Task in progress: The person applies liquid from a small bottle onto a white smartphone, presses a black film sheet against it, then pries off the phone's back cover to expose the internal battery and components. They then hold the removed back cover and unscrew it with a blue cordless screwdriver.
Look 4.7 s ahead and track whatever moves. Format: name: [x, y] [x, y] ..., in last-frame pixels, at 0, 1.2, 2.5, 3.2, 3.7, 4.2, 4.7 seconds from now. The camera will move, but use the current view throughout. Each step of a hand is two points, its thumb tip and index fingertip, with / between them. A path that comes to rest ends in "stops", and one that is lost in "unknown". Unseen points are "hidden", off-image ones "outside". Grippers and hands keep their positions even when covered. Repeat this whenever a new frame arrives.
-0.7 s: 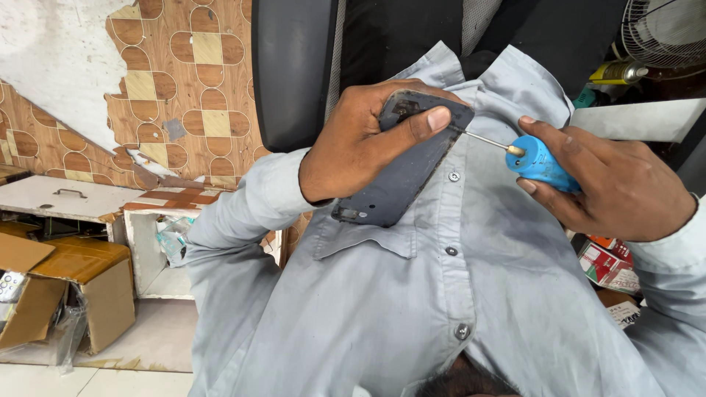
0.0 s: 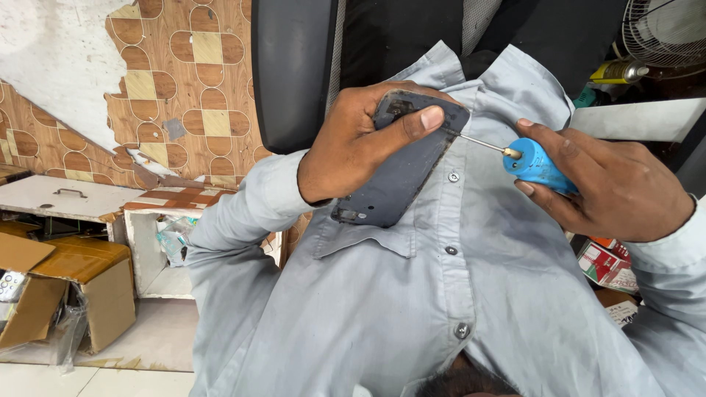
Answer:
dark grey phone back cover: [400, 163] [400, 163] [407, 120] [406, 127] [407, 128] [396, 124] [376, 136]
blue cordless screwdriver: [537, 165] [537, 165] [439, 128] [439, 131] [437, 141] [427, 142] [500, 129]
left hand: [434, 116]/[457, 110] [431, 106]/[451, 99] [402, 79]/[451, 82] [393, 76]/[419, 98] outside [265, 14]/outside [374, 110]/[390, 72]
right hand: [524, 190]/[527, 121] [520, 192]/[519, 122] [434, 151]/[411, 114] [436, 154]/[413, 119] [435, 157]/[410, 130] [423, 168]/[396, 134] [476, 157]/[480, 98]

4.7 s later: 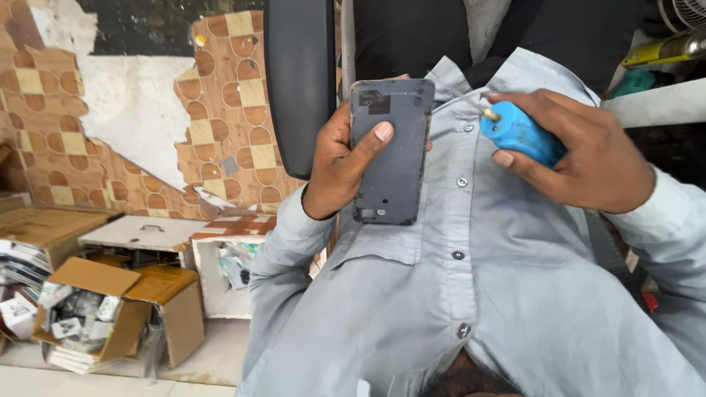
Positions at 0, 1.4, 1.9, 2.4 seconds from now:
blue cordless screwdriver: [518, 131] [540, 134] [545, 137] [550, 129]
left hand: [386, 129]/[400, 91] [397, 135]/[403, 118] [409, 128]/[429, 107] [411, 121]/[430, 106]
right hand: [497, 162]/[492, 103] [529, 159]/[529, 89] [541, 157]/[538, 89] [539, 156]/[539, 87]

